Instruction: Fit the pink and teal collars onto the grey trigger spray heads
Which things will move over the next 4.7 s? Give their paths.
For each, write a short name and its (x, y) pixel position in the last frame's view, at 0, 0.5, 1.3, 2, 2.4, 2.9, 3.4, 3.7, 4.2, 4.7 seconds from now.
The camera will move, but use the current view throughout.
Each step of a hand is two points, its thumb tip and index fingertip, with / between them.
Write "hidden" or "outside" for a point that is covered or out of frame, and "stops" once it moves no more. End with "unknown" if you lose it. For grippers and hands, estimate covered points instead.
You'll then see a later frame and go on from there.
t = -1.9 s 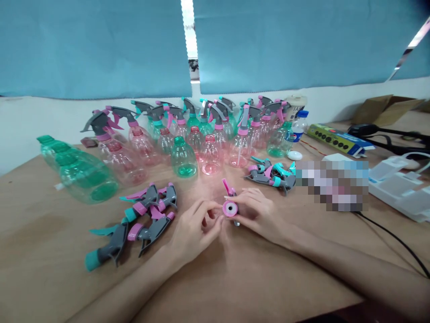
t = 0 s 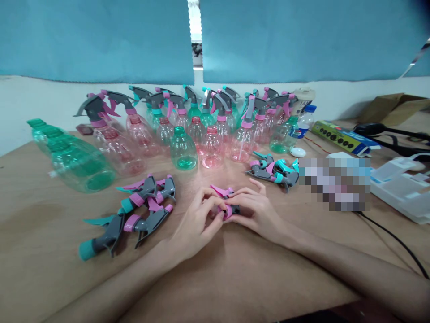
grey spray head with pink collar: (228, 209) (231, 205) (234, 197) (238, 191) (236, 195) (239, 193) (234, 203) (233, 204) (231, 208) (232, 208)
small white gasket: (224, 212) (221, 210) (205, 191) (200, 189) (201, 191) (207, 192) (212, 193) (225, 202) (229, 209) (232, 209)
left hand: (222, 212)/(228, 214) (220, 214)/(222, 214) (209, 191)/(208, 189) (205, 187)/(204, 192) (205, 188)/(206, 193) (208, 190)/(210, 191) (212, 193)/(210, 193) (221, 204)/(220, 203) (227, 208)/(225, 208) (230, 228)/(234, 218)
right hand: (226, 218)/(222, 207) (227, 215)/(225, 204) (235, 205)/(232, 190) (238, 201)/(234, 188) (237, 203)/(233, 193) (237, 201)/(235, 188) (234, 212)/(231, 201) (232, 214)/(229, 200) (231, 218)/(226, 203) (232, 218)/(226, 202)

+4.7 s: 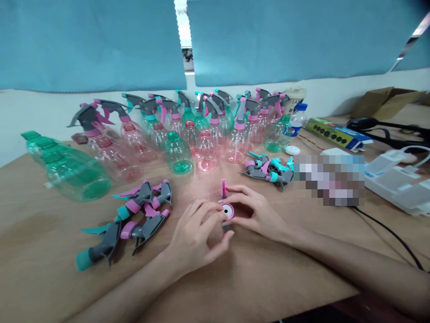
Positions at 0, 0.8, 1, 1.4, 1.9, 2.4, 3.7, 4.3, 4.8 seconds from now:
grey spray head with pink collar: (227, 210) (228, 210) (227, 207) (227, 211) (226, 213) (228, 211) (168, 214) (171, 206) (171, 206)
left hand: (226, 230)/(230, 221) (229, 234)/(235, 217) (232, 238)/(236, 221) (219, 230)/(229, 223) (225, 230)/(230, 222) (227, 231)/(231, 216) (239, 261)/(232, 258) (203, 209)/(205, 211) (221, 220)/(220, 225)
right hand: (228, 220)/(221, 205) (228, 218)/(223, 206) (229, 217)/(224, 206) (227, 221)/(223, 208) (227, 223)/(222, 210) (227, 222)/(224, 209) (154, 237)/(156, 212) (261, 191)/(259, 183) (256, 175)/(257, 158)

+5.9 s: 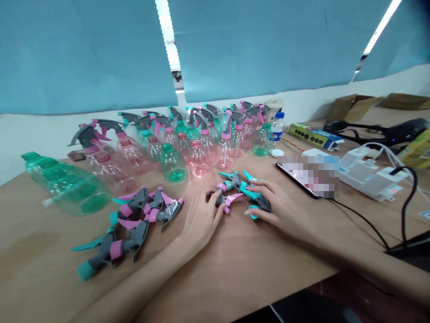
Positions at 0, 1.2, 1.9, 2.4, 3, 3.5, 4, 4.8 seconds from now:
grey spray head with teal collar: (259, 202) (218, 211) (214, 216) (214, 215) (213, 218) stops
small white gasket: hidden (215, 213) (213, 218) (213, 217) (212, 220) (212, 221) (211, 221) (204, 215)
grey spray head with pink collar: (224, 199) (229, 189) stops
left hand: (223, 205)/(222, 192) (208, 229)/(212, 221) (206, 226)/(215, 218) (205, 224)/(212, 217) (207, 224)/(215, 221) (206, 225)/(214, 225) (206, 225)/(214, 221) (208, 230)/(209, 231)
right hand: (249, 212)/(245, 191) (212, 220)/(212, 211) (211, 229)/(207, 213) (210, 227)/(206, 211) (210, 231)/(205, 215) (210, 233)/(205, 218) (211, 233)/(206, 217) (210, 233)/(205, 220)

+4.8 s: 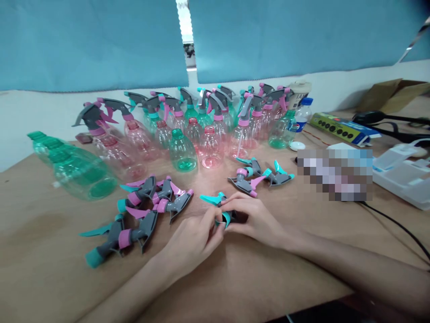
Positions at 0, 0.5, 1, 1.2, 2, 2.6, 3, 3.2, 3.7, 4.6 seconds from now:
grey spray head with teal collar: (225, 216) (225, 207) (231, 199) (231, 200) (228, 203) (227, 211) (224, 218) (222, 221) (224, 219) (225, 218)
small white gasket: (216, 209) (212, 205) (206, 202) (206, 204) (209, 201) (215, 212) (224, 220) (221, 223) (226, 222) (225, 219)
left hand: (220, 226)/(220, 226) (211, 207)/(211, 214) (211, 201)/(209, 199) (209, 202)/(209, 203) (209, 204)/(210, 204) (211, 210)/(213, 209) (220, 217)/(224, 219) (218, 220)/(220, 219) (225, 238)/(231, 231) (228, 237)/(229, 229)
right hand: (222, 229)/(217, 215) (222, 222)/(221, 205) (228, 211)/(226, 195) (228, 212)/(226, 193) (225, 215)/(224, 202) (225, 223)/(220, 209) (222, 230)/(216, 215) (222, 233)/(216, 217) (225, 230)/(216, 213) (225, 229)/(216, 212)

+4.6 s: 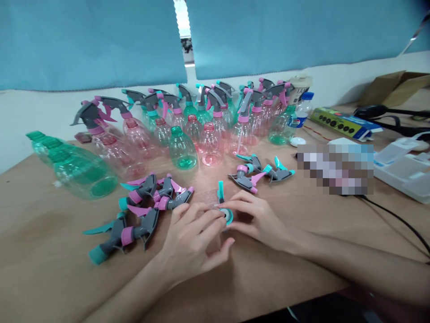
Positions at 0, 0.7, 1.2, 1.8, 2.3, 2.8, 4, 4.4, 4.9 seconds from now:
grey spray head with teal collar: (226, 214) (228, 210) (227, 211) (226, 212) (226, 209) (197, 194) (168, 209) stops
small white gasket: (226, 215) (226, 214) (226, 213) (226, 213) (225, 212) (189, 197) hidden hidden hidden
grey spray head with pink collar: (244, 181) (244, 181) (244, 181) (244, 181) (244, 181) hidden (244, 181) (244, 179) (241, 205)
grey spray head with teal collar: (252, 163) (252, 163) (252, 163) (252, 163) (252, 163) (252, 163) (252, 163) (250, 163) (239, 172)
left hand: (229, 233)/(230, 225) (224, 232)/(233, 224) (223, 226)/(225, 213) (225, 228)/(227, 216) (225, 230)/(222, 215) (237, 262)/(227, 263) (218, 221)/(219, 226) stops
right hand: (226, 225)/(217, 208) (226, 220)/(218, 206) (226, 219)/(217, 205) (226, 220)/(217, 205) (226, 217)/(219, 204) (187, 208)/(182, 188) (260, 184)/(257, 174) (251, 172)/(248, 160) (233, 196)/(234, 192)

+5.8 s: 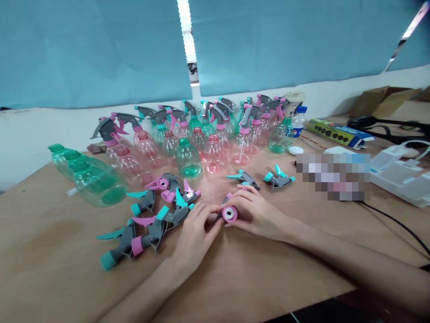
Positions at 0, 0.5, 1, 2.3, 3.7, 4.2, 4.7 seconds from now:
small white gasket: (230, 214) (227, 208) (230, 211) (227, 218) (221, 214) (225, 213) (225, 214)
left hand: (222, 219)/(224, 213) (222, 222)/(227, 211) (224, 227)/(228, 212) (223, 220)/(228, 220) (220, 214)/(217, 221) (220, 217)/(222, 215) (218, 217)/(221, 216)
right hand: (228, 222)/(225, 212) (230, 214)/(226, 202) (229, 221)/(225, 209) (228, 227)/(218, 217) (232, 218)/(225, 207) (232, 223)/(224, 210) (233, 226)/(224, 212)

